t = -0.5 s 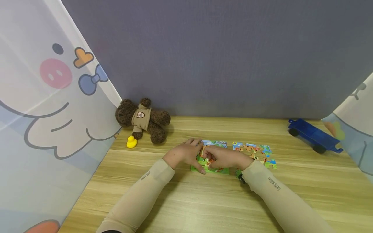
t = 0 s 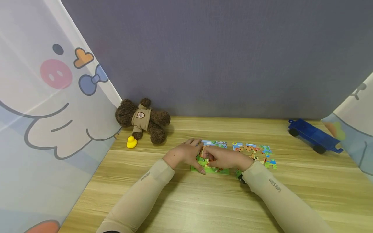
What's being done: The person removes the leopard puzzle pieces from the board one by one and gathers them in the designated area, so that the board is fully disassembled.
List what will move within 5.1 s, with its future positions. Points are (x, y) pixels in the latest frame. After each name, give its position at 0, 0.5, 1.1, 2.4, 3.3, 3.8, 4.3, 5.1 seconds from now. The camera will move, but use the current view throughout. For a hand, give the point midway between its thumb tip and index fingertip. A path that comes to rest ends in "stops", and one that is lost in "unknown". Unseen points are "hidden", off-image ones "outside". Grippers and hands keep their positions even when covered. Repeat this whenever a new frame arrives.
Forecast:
green and orange leopard puzzle piece: (210, 162) (209, 163) (213, 161) (254, 172) (261, 178) stops
right hand: (207, 166) (207, 165) (211, 160) (255, 170) (256, 176) (250, 165) (232, 158) (218, 165)

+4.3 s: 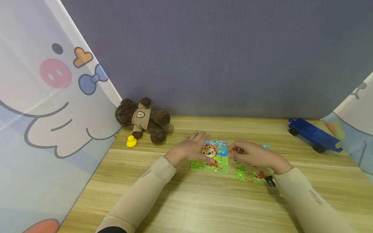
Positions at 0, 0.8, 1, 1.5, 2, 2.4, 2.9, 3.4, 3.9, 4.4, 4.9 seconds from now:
mostly green leopard puzzle piece: (219, 159) (220, 159) (220, 159) (220, 159) (220, 160) (221, 160) (221, 160) (220, 159) (221, 157) (241, 156) (265, 161)
left hand: (213, 150) (217, 160) (217, 160) unknown
right hand: (232, 157) (218, 164) (217, 166) (218, 167) (218, 169) (219, 168) (220, 167) (220, 164) (223, 161) (240, 158) (266, 164)

